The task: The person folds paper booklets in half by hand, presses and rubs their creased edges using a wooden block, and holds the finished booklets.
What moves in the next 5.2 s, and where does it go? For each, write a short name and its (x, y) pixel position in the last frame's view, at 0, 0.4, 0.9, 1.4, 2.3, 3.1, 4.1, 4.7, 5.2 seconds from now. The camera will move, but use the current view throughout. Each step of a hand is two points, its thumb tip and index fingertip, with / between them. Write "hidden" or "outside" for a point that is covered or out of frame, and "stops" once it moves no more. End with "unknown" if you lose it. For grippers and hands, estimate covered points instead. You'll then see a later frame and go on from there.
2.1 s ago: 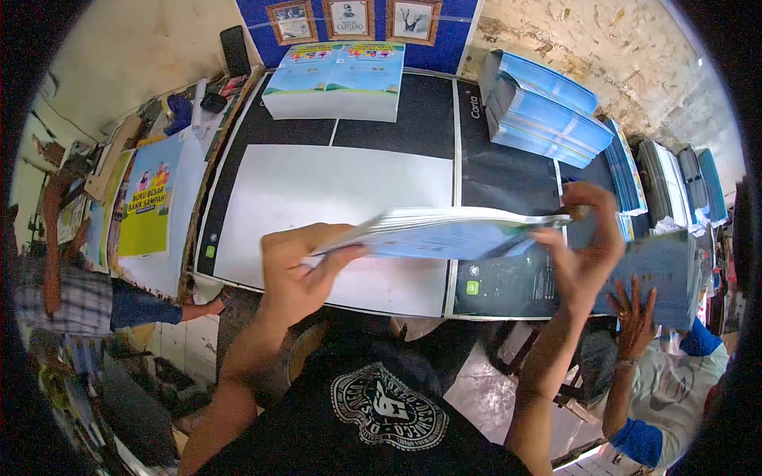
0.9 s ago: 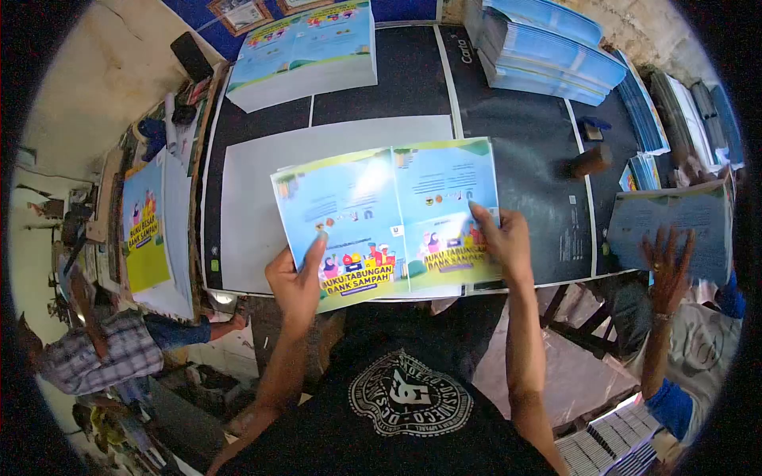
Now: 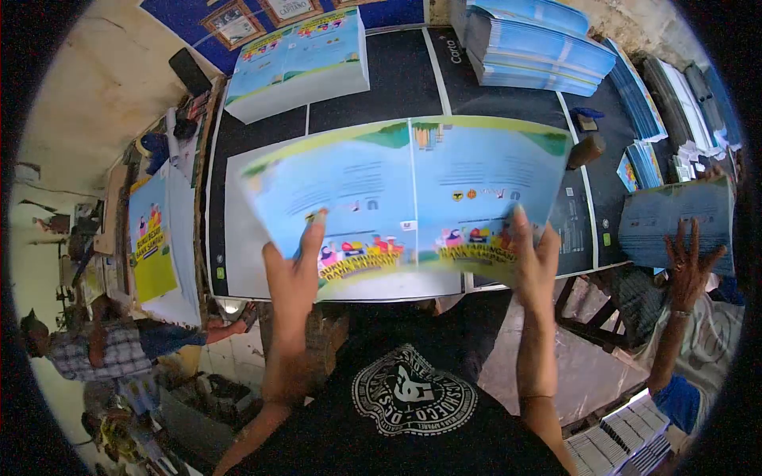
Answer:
stack of printed booklet sheets: (407, 205) (407, 228) (414, 230) (388, 180) (437, 274) (444, 220) (444, 221) (415, 270) (417, 272)
left hand: (319, 222)/(318, 214) (356, 220)/(356, 222) (351, 223)/(352, 219) (333, 228)/(333, 218) (361, 213)/(353, 196) (350, 226)/(334, 217) (366, 223)/(356, 222) (344, 289)/(337, 281) (348, 339)/(340, 309)
right hand: (516, 215)/(505, 219) (497, 256)/(522, 37) (395, 192)/(421, 138) (423, 259)/(492, 187) (537, 279)/(520, 277) (521, 235)/(521, 233) (499, 233)/(503, 228) (488, 296)/(484, 293) (474, 342)/(502, 298)

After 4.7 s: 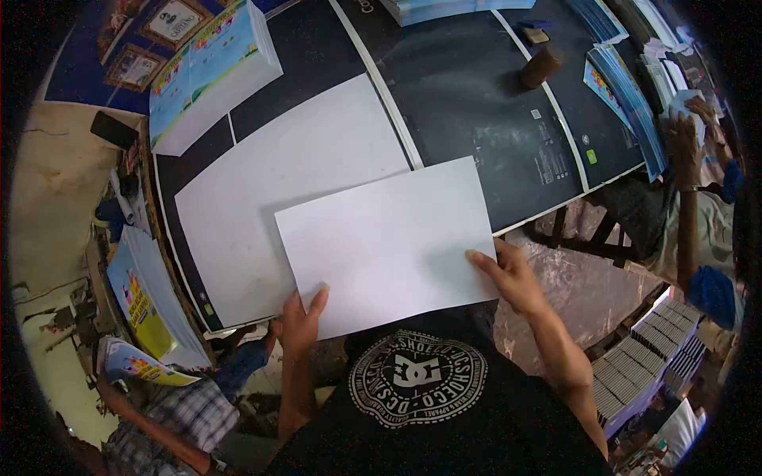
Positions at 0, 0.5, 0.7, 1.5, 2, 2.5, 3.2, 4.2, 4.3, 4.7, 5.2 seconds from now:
stack of printed booklet sheets: (388, 246) (390, 248) (390, 251) (390, 250) (390, 253) (391, 254) (382, 231) (381, 214) stops
left hand: (322, 290)/(314, 281) (341, 340)/(324, 312) (335, 343)/(320, 314) (314, 328)/(284, 293) (322, 307)/(300, 279) (312, 298)/(299, 280) (306, 272)/(297, 276) (306, 251)/(295, 273) (306, 249)/(294, 272) (285, 236)/(261, 226) (354, 195)/(336, 169)
right hand: (473, 256)/(469, 251) (471, 308)/(490, 252) (480, 305)/(495, 257) (505, 273)/(498, 239) (492, 262)/(480, 229) (481, 260)/(482, 214) (459, 234)/(479, 177) (331, 222)/(347, 162) (333, 217)/(352, 162) (336, 214)/(351, 162) (352, 211)/(354, 174)

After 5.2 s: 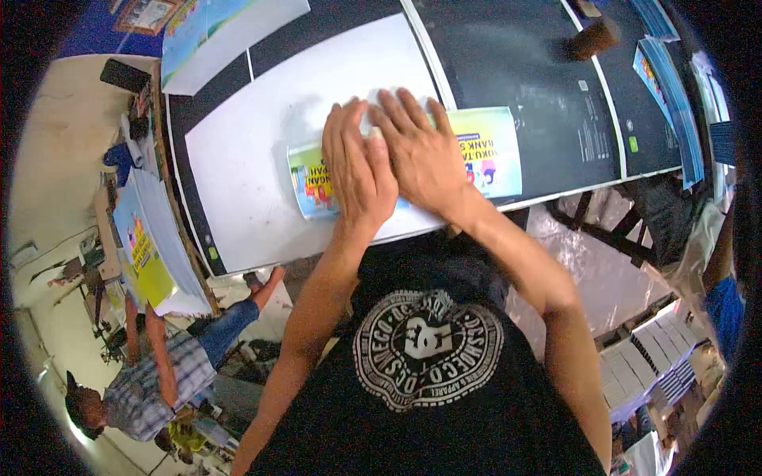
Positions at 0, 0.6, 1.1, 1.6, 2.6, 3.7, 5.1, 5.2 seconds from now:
stack of printed booklet sheets: (407, 164) (418, 157) (418, 154) (418, 153) (408, 152) (428, 105) (439, 109) (439, 108)
brown wooden block: (592, 39) (592, 39) (592, 39) (595, 46) (452, 197) (494, 131) (479, 143) (478, 141)
left hand: (379, 135)/(362, 105) (396, 126)/(387, 119) (402, 121)/(391, 111) (397, 123)/(388, 111) (401, 143)/(389, 107) (419, 124)/(398, 53) (419, 91)/(411, 74) (421, 93)/(413, 77)
right hand: (375, 154)/(381, 114) (382, 204)/(397, 90) (455, 165)/(484, 66) outside (434, 198)/(453, 203) (506, 90)/(478, 117) (491, 124)/(457, 140) (491, 122)/(453, 133)

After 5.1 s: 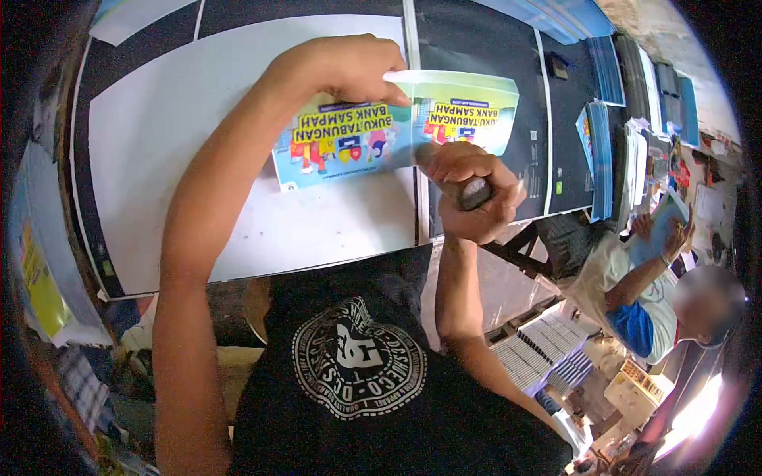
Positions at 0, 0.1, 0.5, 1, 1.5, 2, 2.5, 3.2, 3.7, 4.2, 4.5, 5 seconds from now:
stack of printed booklet sheets: (402, 129) (401, 128) (404, 126) (402, 120) (401, 120) (398, 118) (403, 117) (402, 119) (422, 124) (427, 125) (426, 123) (420, 127)
brown wooden block: (458, 181) (460, 179) (432, 193) (456, 218) (460, 245) (396, 209) (357, 183) (365, 181) (517, 305) (384, 226) (349, 237) (448, 283)
left hand: (403, 109)/(389, 85) (402, 111)/(389, 89) (407, 108)/(396, 80) (405, 101)/(392, 80) (406, 101)/(394, 72) (400, 100)/(388, 78) (411, 103)/(396, 78) (410, 101)/(392, 83) (429, 109)/(412, 87) (432, 108)/(412, 89) (433, 114)/(416, 95) (431, 114)/(408, 93)
right hand: (510, 183)/(452, 180) (515, 184)/(452, 173) (480, 233)/(449, 216) (440, 263)/(416, 210) (471, 329)/(443, 301) (409, 260)/(362, 222) (331, 194)/(317, 184) (324, 179)/(326, 188) (508, 363)/(445, 319) (379, 281)/(362, 252) (316, 276)/(315, 247) (459, 428)/(413, 362)

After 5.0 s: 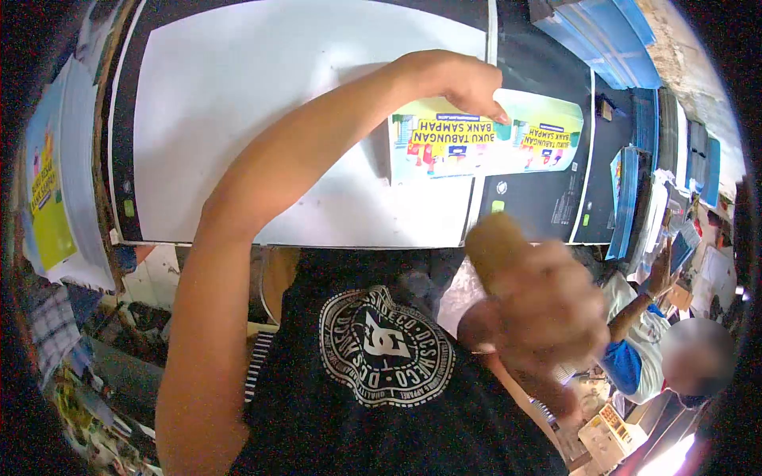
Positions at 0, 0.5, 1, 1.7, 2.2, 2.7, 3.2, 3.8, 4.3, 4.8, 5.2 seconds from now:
brown wooden block: (518, 274) (521, 221) (517, 184) (561, 185) (522, 187) (497, 190) (450, 188) (481, 231) (460, 226) (493, 200) (594, 254)
left hand: (505, 127)/(483, 102) (508, 128)/(484, 101) (504, 118)/(485, 101) (502, 120)/(486, 101) (501, 116)/(481, 98) (497, 112)/(480, 86) (496, 114)/(486, 93) (499, 116)/(483, 92) (498, 117)/(481, 93) (493, 107)/(478, 79) (497, 117)/(479, 93)
right hand: (534, 397)/(508, 332) (559, 253)/(510, 227) (547, 178)/(501, 167) (600, 206)/(566, 163) (557, 194)/(509, 167) (521, 201)/(468, 165) (443, 199)/(426, 172) (557, 278)/(513, 254) (489, 226)/(440, 216) (528, 196)/(472, 177) (606, 316)/(611, 252)

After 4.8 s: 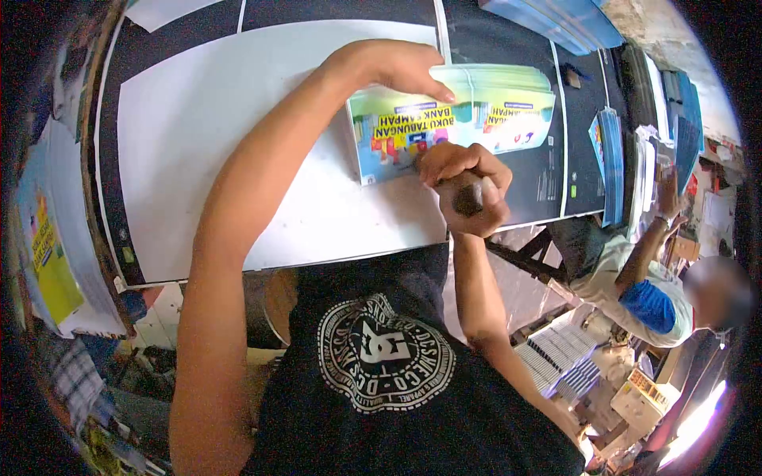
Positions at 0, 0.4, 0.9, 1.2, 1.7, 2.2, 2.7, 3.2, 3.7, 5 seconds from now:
brown wooden block: (460, 190) (570, 225) (608, 222) (510, 158) (526, 147) (582, 165) (587, 158) (579, 152) (578, 148) (560, 148)
left hand: (451, 100)/(434, 75) (456, 109)/(437, 89) (452, 107)/(437, 91) (449, 107)/(439, 89) (449, 103)/(433, 82) (450, 102)/(432, 79) (446, 100)/(431, 79) (438, 98)/(427, 77) (438, 96)/(429, 78) (450, 98)/(441, 76)
right hand: (492, 180)/(438, 172) (595, 285)/(589, 219) (646, 298)/(630, 215) (558, 158)/(502, 138) (599, 166)/(547, 127) (638, 201)/(590, 143) (629, 186)/(587, 138) (627, 168)/(592, 140) (622, 163)/(586, 133) (592, 158)/(568, 140)

